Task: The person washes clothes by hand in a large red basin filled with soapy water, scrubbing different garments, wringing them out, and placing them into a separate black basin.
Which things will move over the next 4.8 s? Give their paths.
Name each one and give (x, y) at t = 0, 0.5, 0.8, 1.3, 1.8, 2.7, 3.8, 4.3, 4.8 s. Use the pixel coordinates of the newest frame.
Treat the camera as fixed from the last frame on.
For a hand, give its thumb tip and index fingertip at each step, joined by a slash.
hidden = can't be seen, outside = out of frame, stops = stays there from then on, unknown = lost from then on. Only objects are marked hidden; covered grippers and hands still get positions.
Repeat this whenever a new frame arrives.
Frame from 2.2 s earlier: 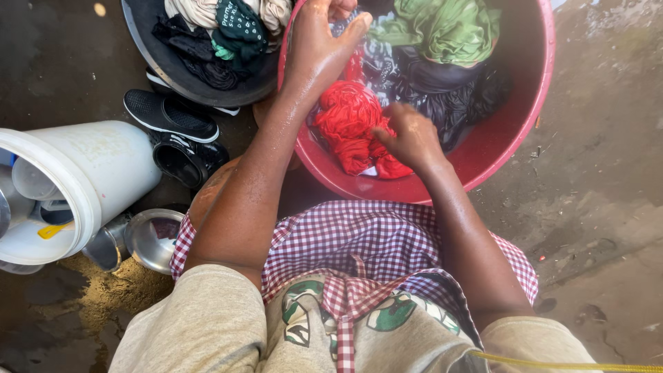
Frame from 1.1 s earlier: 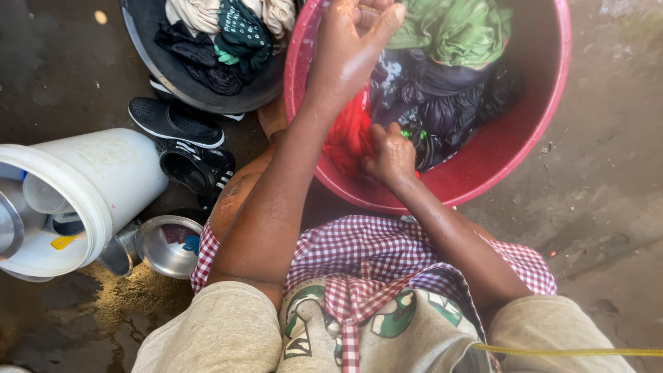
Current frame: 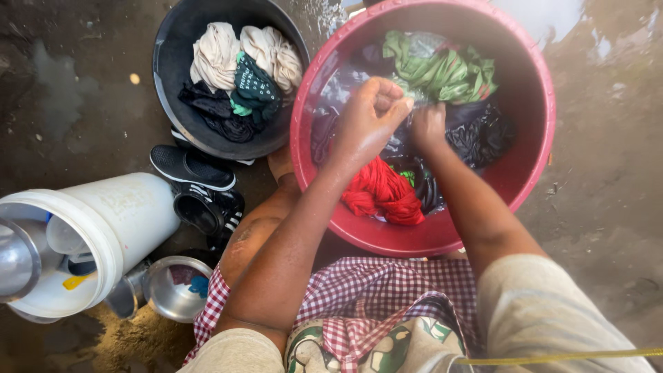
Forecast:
light green garment: (440, 73) (421, 112) (411, 87) (379, 65) (398, 75) (476, 150) (422, 71) (383, 139) (382, 135)
left hand: (411, 100)/(398, 94) (400, 103)/(389, 95) (399, 122)/(388, 112) (378, 76)/(348, 59) (370, 80)/(356, 58) (426, 147)/(434, 112) (372, 107)/(379, 78) (357, 115)/(381, 129) (400, 153)/(406, 159)
right hand: (414, 115)/(417, 108) (388, 166)/(402, 153) (377, 135)/(378, 112) (370, 112)/(366, 94) (394, 125)/(396, 99) (486, 175)/(504, 155) (414, 107)/(414, 94) (362, 200)/(365, 190) (411, 138)/(402, 159)

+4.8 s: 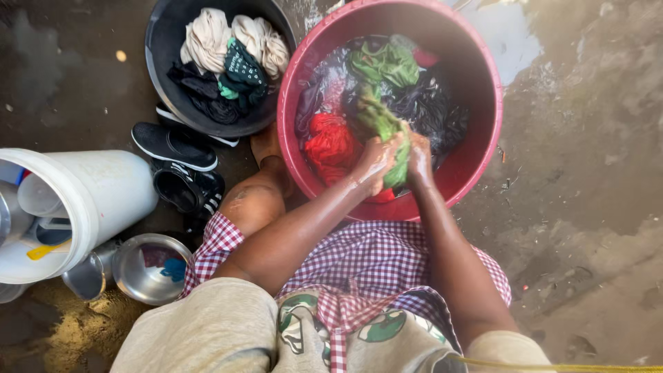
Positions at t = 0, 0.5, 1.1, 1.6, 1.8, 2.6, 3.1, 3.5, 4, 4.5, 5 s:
light green garment: (381, 109) (395, 115) (368, 113) (391, 111) (417, 96) (369, 102) (387, 147) (376, 149) (392, 147) (377, 129) (387, 150)
left hand: (394, 136)/(399, 141) (430, 206)/(414, 198) (385, 107)/(380, 118) (413, 121)/(419, 133) (440, 136)/(433, 144) (388, 108)/(398, 120) (396, 117)/(405, 144) (370, 106)/(372, 112) (408, 129)/(418, 132) (355, 68)/(360, 73) (382, 96)/(374, 91)
right hand: (403, 122)/(394, 144) (403, 128)/(393, 128) (335, 182)/(349, 173) (419, 118)/(416, 135) (439, 116)/(424, 125) (376, 134)/(382, 136) (408, 117)/(405, 118) (338, 183)/(348, 181) (424, 123)/(422, 134) (468, 65)/(488, 56) (377, 99)/(381, 83)

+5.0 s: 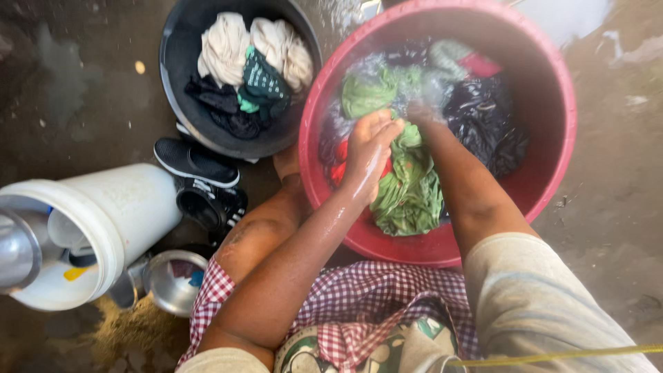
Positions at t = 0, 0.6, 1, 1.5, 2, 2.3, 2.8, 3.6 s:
light green garment: (404, 171) (400, 187) (393, 138) (418, 125) (405, 148) (412, 107) (426, 109) (382, 157)
left hand: (398, 127)/(389, 117) (425, 159)/(419, 138) (360, 97)/(353, 82) (413, 143)/(394, 115) (409, 136)/(392, 119) (408, 126)/(394, 110) (400, 122)/(388, 110) (390, 129)/(395, 145)
right hand: (395, 110)/(401, 92) (425, 166)/(430, 125) (424, 135)/(421, 128) (396, 148)/(401, 135) (404, 107)/(411, 103) (393, 158)/(392, 139) (404, 158)/(405, 145) (349, 244)/(345, 219)

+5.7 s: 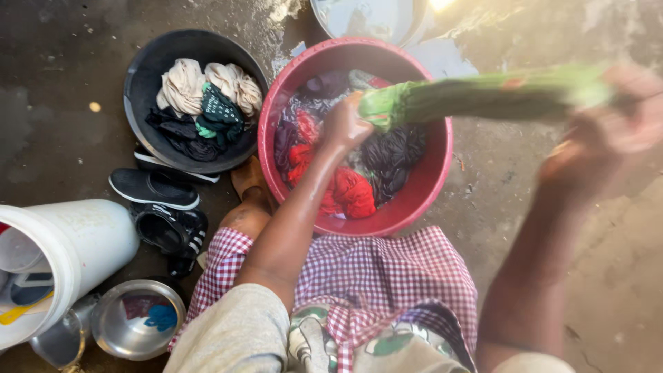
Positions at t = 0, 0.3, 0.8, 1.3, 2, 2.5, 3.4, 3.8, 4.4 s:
light green garment: (466, 98) (384, 139) (398, 129) (391, 150) (388, 166) (394, 137) (452, 127) (452, 131) (422, 87)
left hand: (370, 118)/(372, 100) (403, 135)/(396, 121) (422, 121)/(417, 103) (405, 135)/(384, 118) (393, 182)/(426, 148) (415, 138)/(419, 106) (415, 155)/(405, 117) (417, 189)/(426, 162) (413, 158)/(417, 142)
right hand: (588, 120)/(620, 98) (411, 149)/(416, 139) (450, 117)/(397, 108) (380, 162)/(370, 155) (383, 198)/(354, 179) (375, 145)/(383, 125) (421, 141)/(415, 120) (414, 165)/(419, 152) (383, 181)/(363, 179)

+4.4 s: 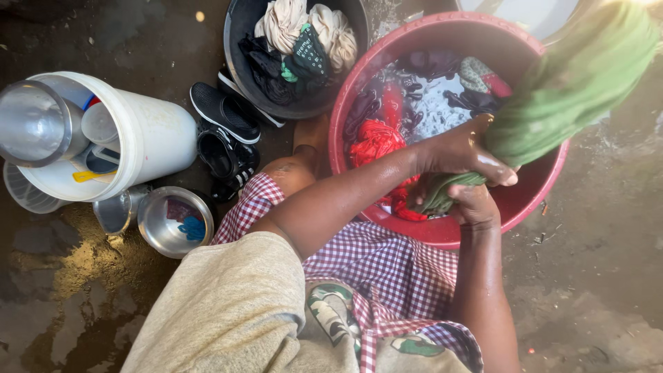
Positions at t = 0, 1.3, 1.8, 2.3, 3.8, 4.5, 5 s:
light green garment: (544, 109) (485, 91) (484, 97) (490, 69) (288, 51) stops
red garment: (379, 148) (379, 148) (379, 148) (379, 148) (379, 148) (404, 163) (496, 92)
left hand: (507, 182)/(517, 167) (504, 99)/(506, 98) (501, 101)/(506, 102) (511, 96)/(509, 94) unknown
right hand: (455, 191)/(431, 181) (474, 137)/(468, 120) (473, 135)/(476, 127) (447, 153)/(464, 125) (423, 140)/(433, 132) (418, 164)/(430, 156) (488, 129)/(501, 119)

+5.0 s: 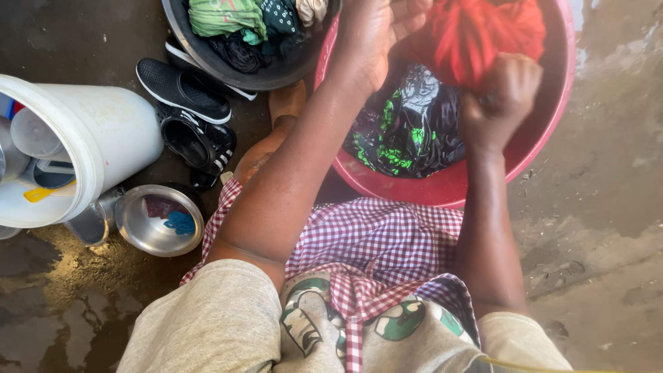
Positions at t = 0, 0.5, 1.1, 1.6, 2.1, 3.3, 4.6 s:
red garment: (482, 36) (455, 68) stops
black garment with neon green and yellow print: (402, 140) (401, 129) (391, 124) (397, 108) (385, 125) (429, 115) (416, 102)
left hand: outside outside outside (416, 65)/(395, 41) (388, 49)/(385, 32) (428, 58)/(427, 38) (410, 72)/(398, 51)
right hand: (474, 87)/(489, 77) (380, 158)/(384, 136) (412, 138)/(409, 132) (391, 137)/(407, 119) (380, 125)/(382, 107) (422, 81)/(430, 62) (410, 93)/(420, 74)

